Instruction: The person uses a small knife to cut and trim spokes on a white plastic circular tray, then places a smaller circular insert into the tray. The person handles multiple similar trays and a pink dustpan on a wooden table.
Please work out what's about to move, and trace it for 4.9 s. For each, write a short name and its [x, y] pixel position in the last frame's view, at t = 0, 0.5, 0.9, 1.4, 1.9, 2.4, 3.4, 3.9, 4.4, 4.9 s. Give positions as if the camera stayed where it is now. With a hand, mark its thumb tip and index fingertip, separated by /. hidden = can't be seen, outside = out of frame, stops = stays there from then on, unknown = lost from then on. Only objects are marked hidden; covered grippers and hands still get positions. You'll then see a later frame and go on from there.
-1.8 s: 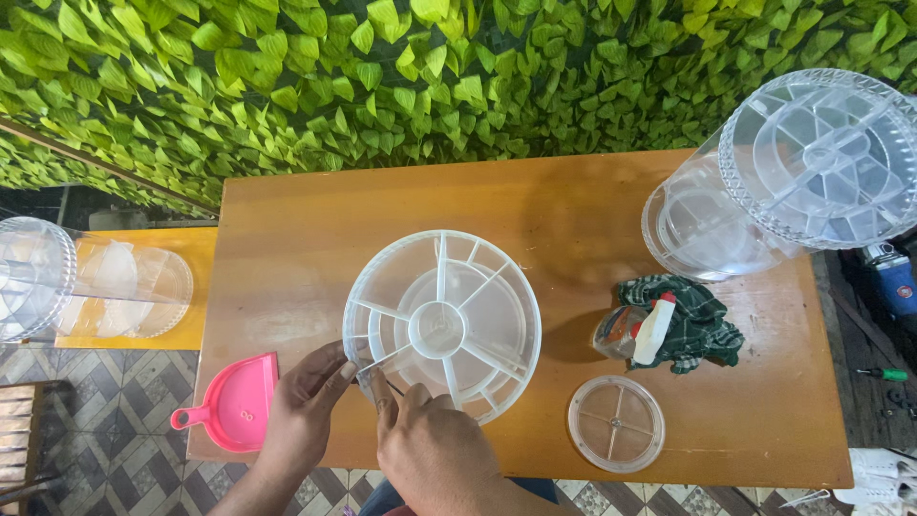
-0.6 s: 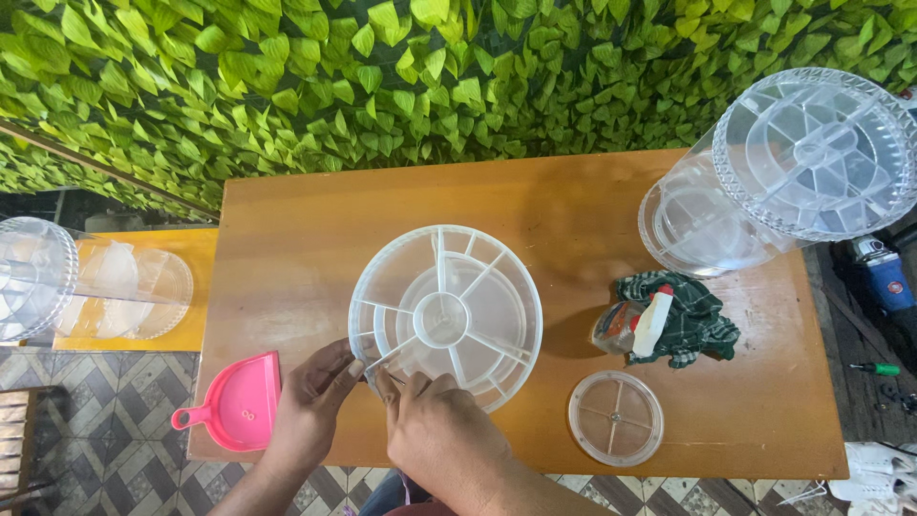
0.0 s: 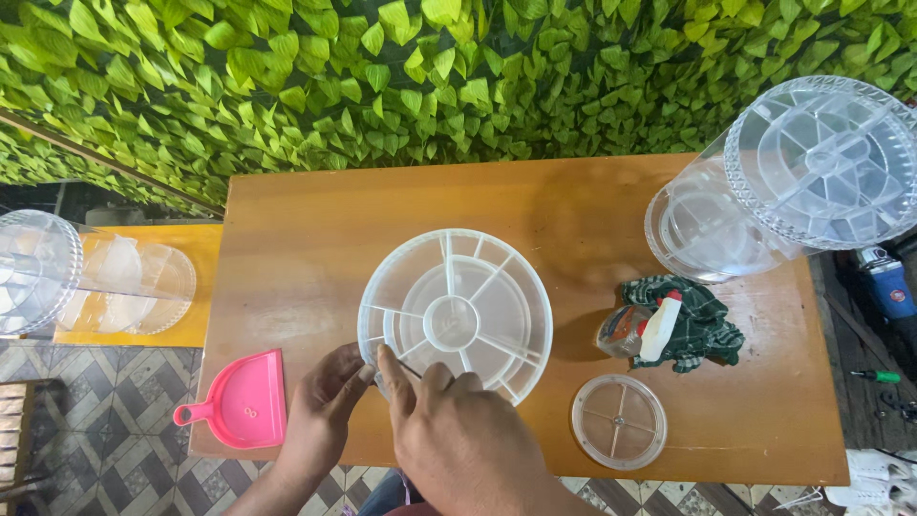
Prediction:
round translucent spoked tray: [454, 324] [453, 338] [452, 339] [455, 341] [452, 341] [441, 340] [443, 354] [466, 369] [475, 375] [477, 370]
small yellow-handled tool: [408, 370] [412, 398] [409, 397] [400, 401] [432, 401] [463, 402] [452, 458] [460, 470] stops
clear plastic organizer stand with dividers: [464, 320] [464, 320] [464, 320] [464, 320] [464, 320] [447, 316] [449, 327] [457, 337] [460, 345] [459, 345]
left hand: [370, 371]/[377, 350] [367, 387]/[374, 361] [368, 387]/[374, 360] [370, 389]/[375, 362] [372, 394]/[380, 376] [385, 418]/[387, 385] [396, 433]/[414, 415] [422, 446]/[438, 426] [432, 448]/[444, 414] [439, 450]/[452, 416]
right hand: [435, 423]/[398, 354] [444, 447]/[447, 399] [437, 453]/[439, 391] [425, 453]/[417, 402] [395, 432]/[424, 392] [495, 459]/[495, 398] [477, 515]/[469, 470] outside/[476, 483] outside/[482, 506] outside/[482, 500]

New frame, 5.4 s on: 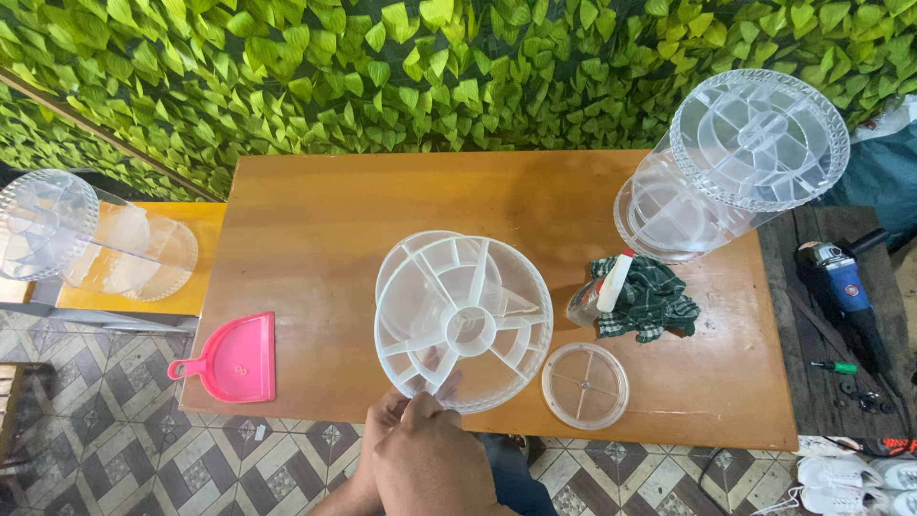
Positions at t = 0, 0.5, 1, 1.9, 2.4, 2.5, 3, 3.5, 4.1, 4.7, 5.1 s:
round translucent spoked tray: [466, 327] [458, 322] [437, 304] [424, 297] [418, 283] [412, 276] [385, 253] [389, 249] stops
small yellow-handled tool: [431, 404] [433, 404] [426, 395] hidden hidden hidden [365, 295] [358, 291] [359, 292] [368, 278] [356, 291]
clear plastic organizer stand with dividers: [438, 292] [436, 293] [428, 290] [422, 287] [419, 283] [417, 283] [406, 277] [411, 275] stops
left hand: [439, 410]/[444, 380] [421, 394]/[435, 371] [404, 384]/[418, 363] [393, 377]/[411, 359] [386, 367]/[402, 350] [381, 362]/[398, 349] [350, 338]/[372, 342] [357, 337]/[377, 331] [360, 335]/[380, 325] [360, 335]/[384, 331] [349, 351]/[373, 346]
right hand: [404, 460]/[423, 422] [426, 453]/[443, 425] [430, 457]/[440, 404] [410, 428]/[423, 362] [407, 433]/[422, 361] [404, 436]/[418, 363] [391, 333]/[398, 321] [384, 329]/[396, 315] [389, 327]/[401, 327] [386, 306]/[399, 309] [363, 322]/[379, 329]

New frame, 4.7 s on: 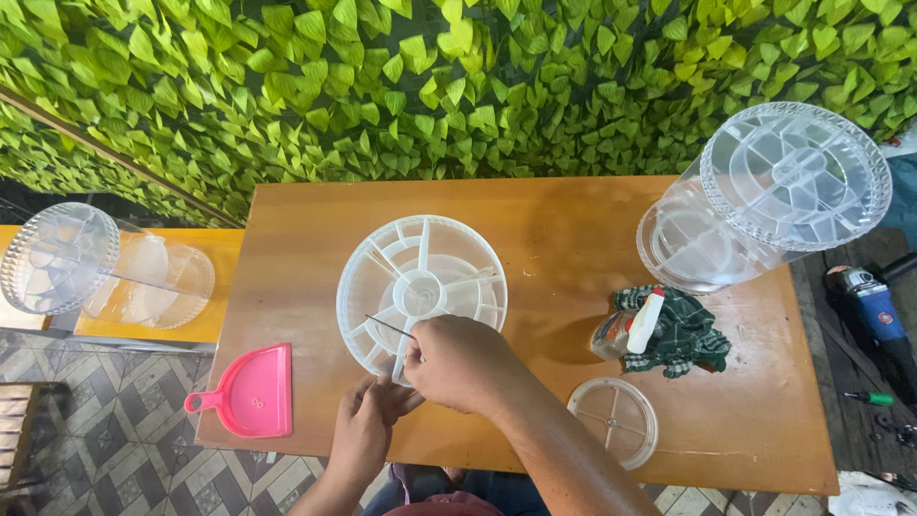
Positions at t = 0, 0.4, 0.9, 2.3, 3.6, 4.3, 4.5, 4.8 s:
small yellow-handled tool: [394, 328] [385, 347] [307, 364] [253, 371] [329, 342] hidden hidden hidden
pink dustpan: [255, 393] [255, 393] [255, 393] [255, 393] [309, 338] stops
left hand: [380, 377]/[404, 371] [369, 392]/[393, 385] [328, 406]/[349, 388] [222, 408]/[238, 399] [289, 372]/[285, 362] [301, 382]/[305, 374] [304, 385]/[308, 375] [321, 378]/[327, 367]
right hand: [412, 357]/[425, 359] [393, 381]/[408, 386] [316, 393]/[330, 395] [249, 385]/[259, 384] [327, 352]/[336, 326] [464, 411]/[450, 381] [469, 416]/[455, 384] [470, 414]/[458, 384]

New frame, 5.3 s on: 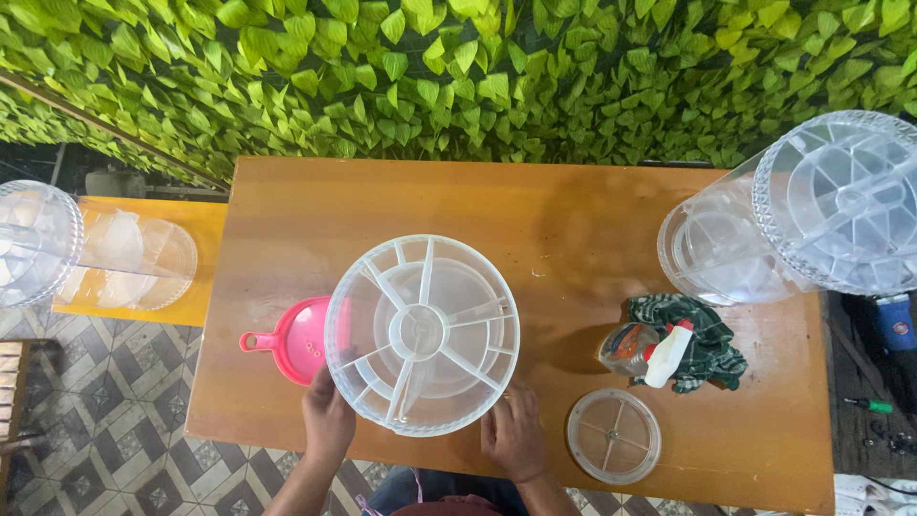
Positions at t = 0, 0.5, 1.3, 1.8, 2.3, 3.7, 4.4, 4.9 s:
round translucent spoked tray: [421, 334] [430, 337] [445, 323] [435, 316] [432, 317] [439, 331] [454, 326] [463, 327]
left hand: [349, 371]/[351, 350] [327, 347]/[344, 313] [363, 338]/[376, 311] [351, 334]/[356, 304] [345, 339]/[353, 311] [432, 433]/[431, 426] [429, 401]/[425, 385] [334, 410]/[349, 377]
right hand: [482, 405]/[491, 384] [532, 349]/[525, 305] [525, 323]/[522, 277] [513, 318]/[514, 270] [510, 318]/[514, 277] [531, 344]/[539, 297] [537, 335]/[541, 293] [541, 333]/[545, 290]

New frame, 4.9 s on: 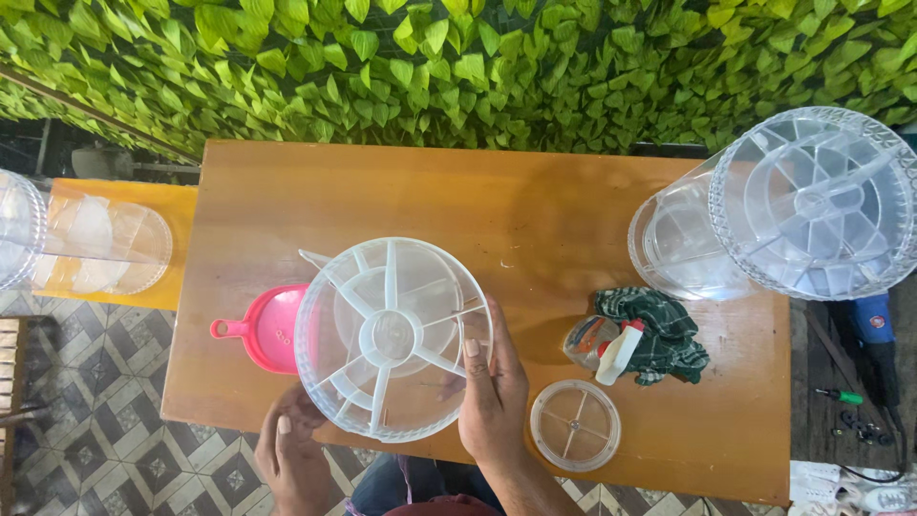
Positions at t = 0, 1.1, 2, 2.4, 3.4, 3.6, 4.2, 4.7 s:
round translucent spoked tray: [393, 340] [397, 341] [397, 339] [406, 341] [416, 368] [418, 406] outside outside
spray bottle with white and red trigger: [602, 347] [600, 349] [523, 410] [566, 436] [606, 415] stops
left hand: [281, 413]/[302, 380] [345, 413]/[335, 389] [339, 414]/[335, 381] [341, 417]/[339, 385] [338, 436]/[343, 400] [336, 464]/[317, 390] outside/[431, 448] outside/[650, 505]
right hand: [475, 344]/[488, 298] [568, 378]/[610, 335] [505, 417]/[538, 382] [549, 440]/[577, 408] [530, 478]/[560, 423] [503, 442]/[527, 384] outside outside

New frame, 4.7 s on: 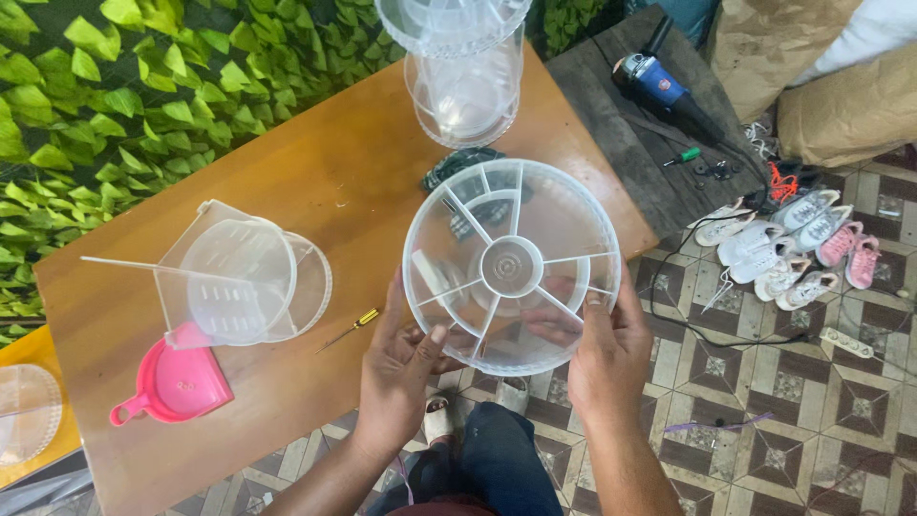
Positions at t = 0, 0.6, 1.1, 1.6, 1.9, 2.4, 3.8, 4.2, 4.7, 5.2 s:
round translucent spoked tray: [512, 267] [538, 237] [518, 238] [517, 233] [517, 235] [529, 251] stops
spray bottle with white and red trigger: [436, 278] [436, 278] [436, 278] [436, 278] [436, 278] [436, 278] [451, 279] [449, 265] [544, 202] [619, 205]
left hand: [443, 331]/[404, 269] [504, 281]/[468, 255] [504, 294]/[462, 266] [503, 287]/[466, 261] [503, 285]/[462, 264] [497, 309]/[468, 289] [385, 283]/[375, 252] [379, 266]/[373, 243] [461, 211]/[449, 190] [524, 212]/[518, 194]
right hand: [589, 291]/[593, 247] [590, 243]/[591, 217] [565, 242]/[563, 219] [566, 240]/[573, 221] [564, 243]/[578, 223] [576, 242]/[595, 226] [427, 292]/[445, 268] [428, 266]/[440, 250] [536, 196]/[546, 189] [628, 197]/[634, 176]

